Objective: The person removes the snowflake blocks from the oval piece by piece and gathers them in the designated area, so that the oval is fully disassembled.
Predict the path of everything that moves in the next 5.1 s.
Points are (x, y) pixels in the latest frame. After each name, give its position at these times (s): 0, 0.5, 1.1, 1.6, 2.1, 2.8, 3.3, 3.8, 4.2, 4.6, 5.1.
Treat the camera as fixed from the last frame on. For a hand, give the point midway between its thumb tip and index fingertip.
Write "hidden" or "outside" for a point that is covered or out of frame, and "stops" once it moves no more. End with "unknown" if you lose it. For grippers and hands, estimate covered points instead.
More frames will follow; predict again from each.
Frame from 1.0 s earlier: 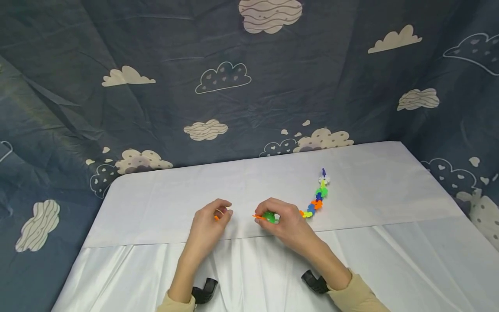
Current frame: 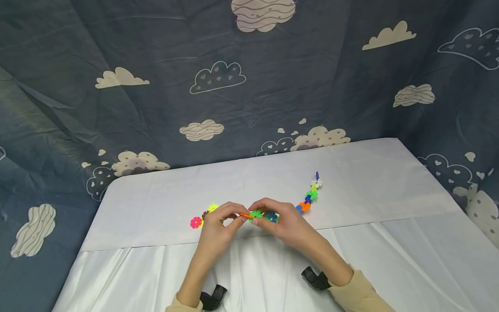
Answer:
multicolored snowflake block chain: (312, 195) (314, 199) (317, 200) (316, 202) (322, 205) (324, 205) (322, 207) (314, 206) (317, 207) (320, 211) (319, 211)
orange snowflake block: (246, 216) (245, 214) (246, 215) (246, 214) (217, 203) (177, 208) stops
green snowflake block: (256, 215) (255, 215) (257, 216) (257, 215) (259, 217) (257, 218) (253, 216) (241, 209) (243, 212) stops
light blue snowflake block: (271, 218) (272, 218) (272, 218) (273, 217) (276, 218) (276, 218) (273, 218) (259, 213) (263, 216) (263, 220) (263, 220)
orange snowflake block: (306, 206) (308, 210) (309, 211) (309, 213) (313, 217) (313, 217) (310, 217) (302, 214) (306, 217) (307, 221) (307, 222)
left hand: (256, 216) (256, 214) (257, 216) (256, 213) (231, 202) (216, 194) (262, 216) (253, 211) stops

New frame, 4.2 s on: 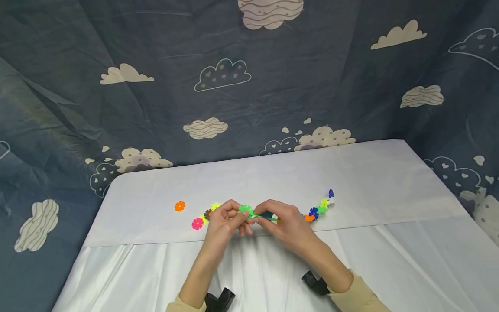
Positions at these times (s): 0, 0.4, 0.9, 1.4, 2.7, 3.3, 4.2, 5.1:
green snowflake block: (246, 211) (246, 213) (247, 212) (206, 196) (228, 209) stops
green snowflake block: (256, 216) (256, 218) (257, 216) (259, 215) (255, 220) (248, 215) (238, 208) (196, 213)
left hand: (255, 212) (256, 214) (255, 212) (217, 196) (262, 220) (258, 217) (248, 210) (218, 200)

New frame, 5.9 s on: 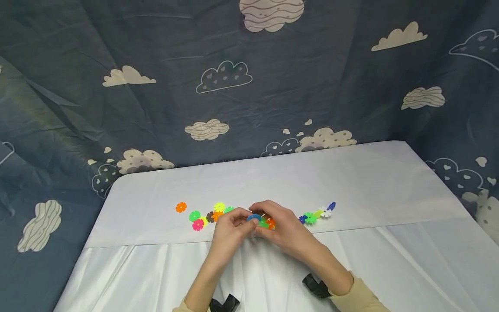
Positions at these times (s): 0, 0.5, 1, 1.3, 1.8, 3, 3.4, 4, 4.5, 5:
light blue snowflake block: (254, 218) (248, 213) (249, 214) (249, 214) (248, 215) (212, 210) stops
green snowflake block: (264, 224) (258, 216) (257, 218) (258, 218) (257, 219) (259, 214) (257, 219) (250, 216) (251, 213) (231, 206)
orange snowflake block: (271, 223) (268, 216) (270, 221) (270, 221) (269, 222) (270, 215) (266, 218) (261, 217) stops
left hand: (264, 219) (258, 212) (259, 213) (258, 214) (257, 215) (230, 202) (266, 220) (261, 218) (259, 212) (242, 204)
right hand: (258, 219) (263, 218) (265, 220) (264, 220) (263, 221) (265, 218) (263, 219) (262, 218) (264, 215) (267, 213)

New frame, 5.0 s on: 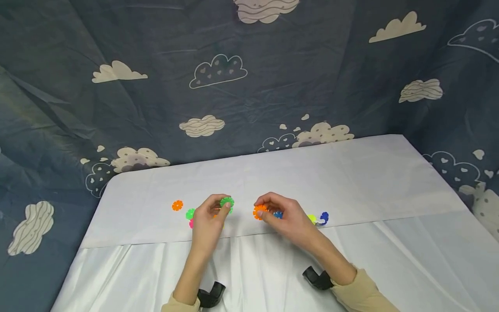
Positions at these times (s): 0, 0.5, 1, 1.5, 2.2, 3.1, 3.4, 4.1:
green snowflake block: (227, 204) (209, 211) (208, 215) (207, 220) stops
orange snowflake block: (260, 211) (260, 211) (259, 212) (255, 215) (246, 211) (244, 213) (244, 213) (225, 207)
light blue snowflake block: (278, 215) (281, 213) (279, 214) (274, 217) (267, 212) (267, 217) (267, 216) (272, 212)
left hand: (239, 201) (220, 207) (248, 209) (264, 214) (253, 209) (254, 211) (254, 211) (237, 205)

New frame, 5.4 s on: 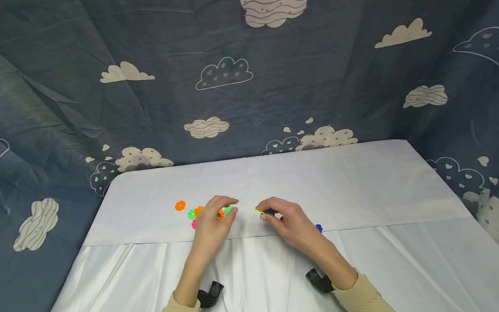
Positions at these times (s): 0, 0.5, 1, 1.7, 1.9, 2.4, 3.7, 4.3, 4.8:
multicolored snowflake block chain: (318, 227) (279, 222) (280, 216) (284, 213) (284, 212) (282, 215) (271, 220) (273, 218) (278, 214)
yellow snowflake block: (260, 211) (257, 218) (253, 215) (223, 200) (206, 196) (198, 213) stops
light blue snowflake block: (270, 212) (264, 216) (261, 215) (266, 212) (266, 210) (264, 213) (250, 216) (247, 215) (222, 204)
left hand: (245, 205) (263, 218) (261, 214) (236, 202) (218, 196) (206, 208) (257, 214) (259, 214) (235, 203)

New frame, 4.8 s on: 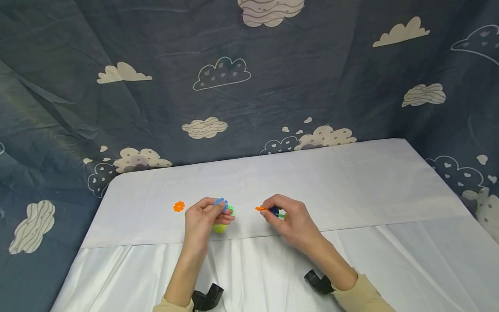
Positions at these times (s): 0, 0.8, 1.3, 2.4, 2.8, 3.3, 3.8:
light blue snowflake block: (221, 205) (209, 211) (202, 215) stops
orange snowflake block: (262, 209) (258, 213) (255, 216) (248, 218) stops
left hand: (233, 204) (212, 206) (255, 216) (258, 218) (257, 216) stops

